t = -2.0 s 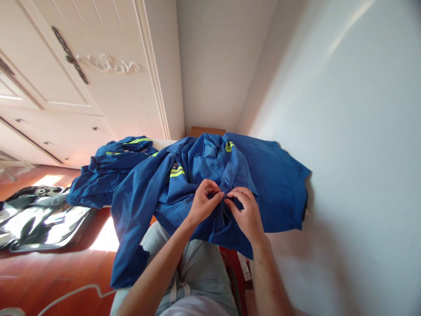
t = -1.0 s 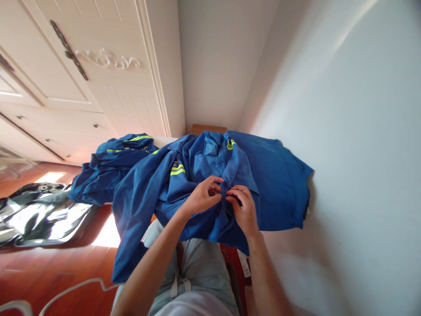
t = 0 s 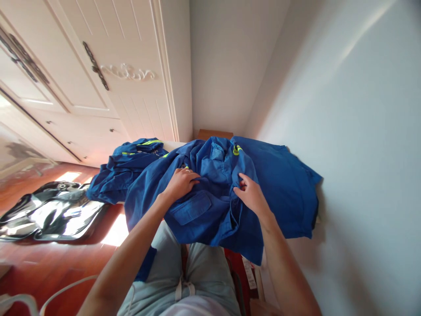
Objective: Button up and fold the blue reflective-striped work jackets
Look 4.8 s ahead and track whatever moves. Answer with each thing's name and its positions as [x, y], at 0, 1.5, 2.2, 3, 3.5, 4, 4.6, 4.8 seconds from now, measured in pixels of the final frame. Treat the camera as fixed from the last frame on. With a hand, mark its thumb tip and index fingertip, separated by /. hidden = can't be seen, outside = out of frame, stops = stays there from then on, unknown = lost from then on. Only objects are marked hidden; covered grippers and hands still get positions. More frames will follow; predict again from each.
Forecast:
blue work jacket with reflective stripes: [205, 191] [204, 193] [203, 196] [203, 193] [201, 192] [200, 193] [196, 194] [196, 195]
left hand: [198, 180]/[201, 177] [233, 180]/[230, 180] [216, 187]/[223, 177] [216, 182]/[219, 176] unknown
right hand: [233, 187]/[237, 173] [244, 180]/[242, 174] [225, 180]/[235, 173] [226, 180]/[225, 175] [222, 184]/[218, 178] [218, 187]/[213, 179] [220, 184]/[218, 176] [215, 183]/[214, 177]

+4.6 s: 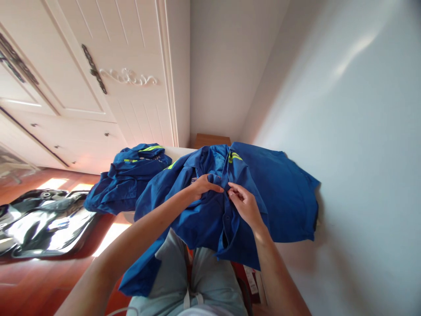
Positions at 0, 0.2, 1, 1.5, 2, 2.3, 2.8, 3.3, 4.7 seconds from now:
left hand: [225, 192]/[222, 182] [223, 194]/[220, 184] [224, 190]/[220, 183] [224, 195]/[223, 184] [222, 195]/[226, 191] [222, 191]/[222, 187] stops
right hand: [230, 191]/[226, 183] [225, 191]/[223, 184] [229, 191]/[228, 185] [231, 192]/[227, 187] [232, 193]/[231, 178] [234, 187]/[231, 185] [236, 188]/[236, 184] [228, 189]/[230, 186] [230, 191]/[231, 188]

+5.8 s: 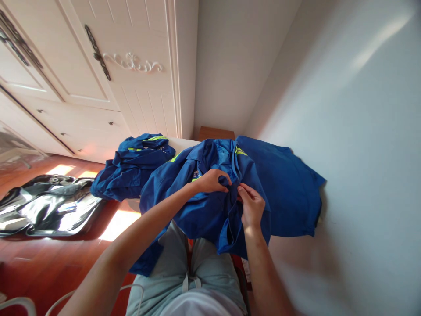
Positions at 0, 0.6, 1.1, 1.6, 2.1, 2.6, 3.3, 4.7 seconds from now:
left hand: [227, 190]/[232, 187] [231, 183]/[226, 182] [228, 181]/[225, 181] [227, 185]/[227, 184] [231, 189]/[224, 180] [225, 188]/[222, 180] [224, 187]/[220, 176] [223, 189]/[217, 177]
right hand: [239, 186]/[240, 184] [235, 186]/[236, 184] [233, 186]/[233, 183] [233, 186]/[233, 183] [230, 189]/[227, 182] [232, 188]/[229, 179] [229, 185]/[233, 176] [229, 186]/[223, 175]

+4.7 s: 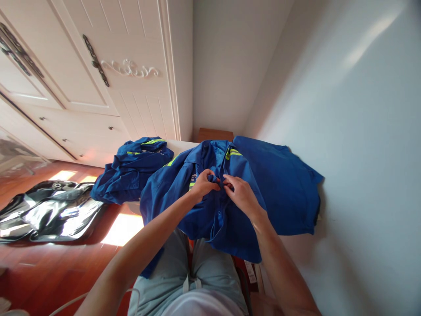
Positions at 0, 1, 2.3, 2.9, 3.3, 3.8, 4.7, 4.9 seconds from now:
right hand: [226, 186]/[220, 176] [227, 184]/[223, 176] [229, 187]/[223, 174] [227, 187]/[225, 175] [227, 187]/[224, 174] [225, 187]/[224, 178] [225, 190]/[225, 189] [225, 189]/[224, 189]

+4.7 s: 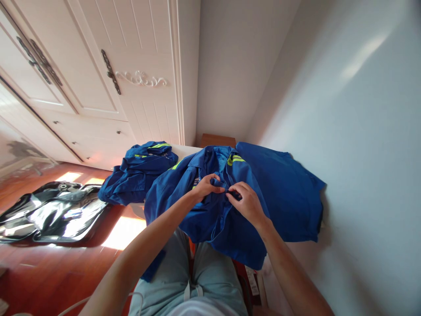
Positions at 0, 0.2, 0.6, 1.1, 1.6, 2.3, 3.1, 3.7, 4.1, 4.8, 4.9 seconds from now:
blue work jacket with reflective stripes: [210, 204] [210, 204] [209, 203] [208, 204] [210, 205] [210, 203] [217, 202] [220, 199] [215, 198] [210, 197] [210, 197]
left hand: [226, 191]/[218, 181] [226, 191]/[217, 182] [224, 191]/[219, 182] [209, 188]/[218, 183] [203, 196]/[201, 194] [210, 172]/[211, 173] [222, 174]/[219, 171] [218, 175]/[218, 172] [227, 176]/[223, 171] [226, 178]/[222, 179] [225, 180]/[224, 180]
right hand: [229, 193]/[228, 192] [228, 193]/[228, 192] [228, 194]/[227, 197] [229, 181]/[229, 182] [219, 178]/[222, 175] [226, 170]/[221, 172] [230, 178]/[226, 181] [235, 177]/[231, 178] [231, 178]/[227, 177] [229, 182]/[225, 179] [229, 181]/[225, 179]

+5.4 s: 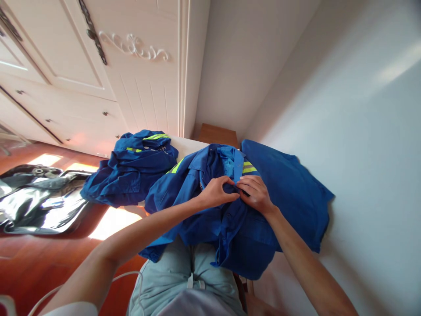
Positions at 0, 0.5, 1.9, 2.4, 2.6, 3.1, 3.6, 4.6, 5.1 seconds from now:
left hand: [238, 195]/[236, 186] [234, 195]/[236, 186] [236, 193]/[229, 184] [236, 193]/[228, 181] [234, 192]/[226, 181] [232, 192]/[226, 180] [232, 191]/[227, 181] [232, 188]/[233, 180] [233, 187]/[234, 181]

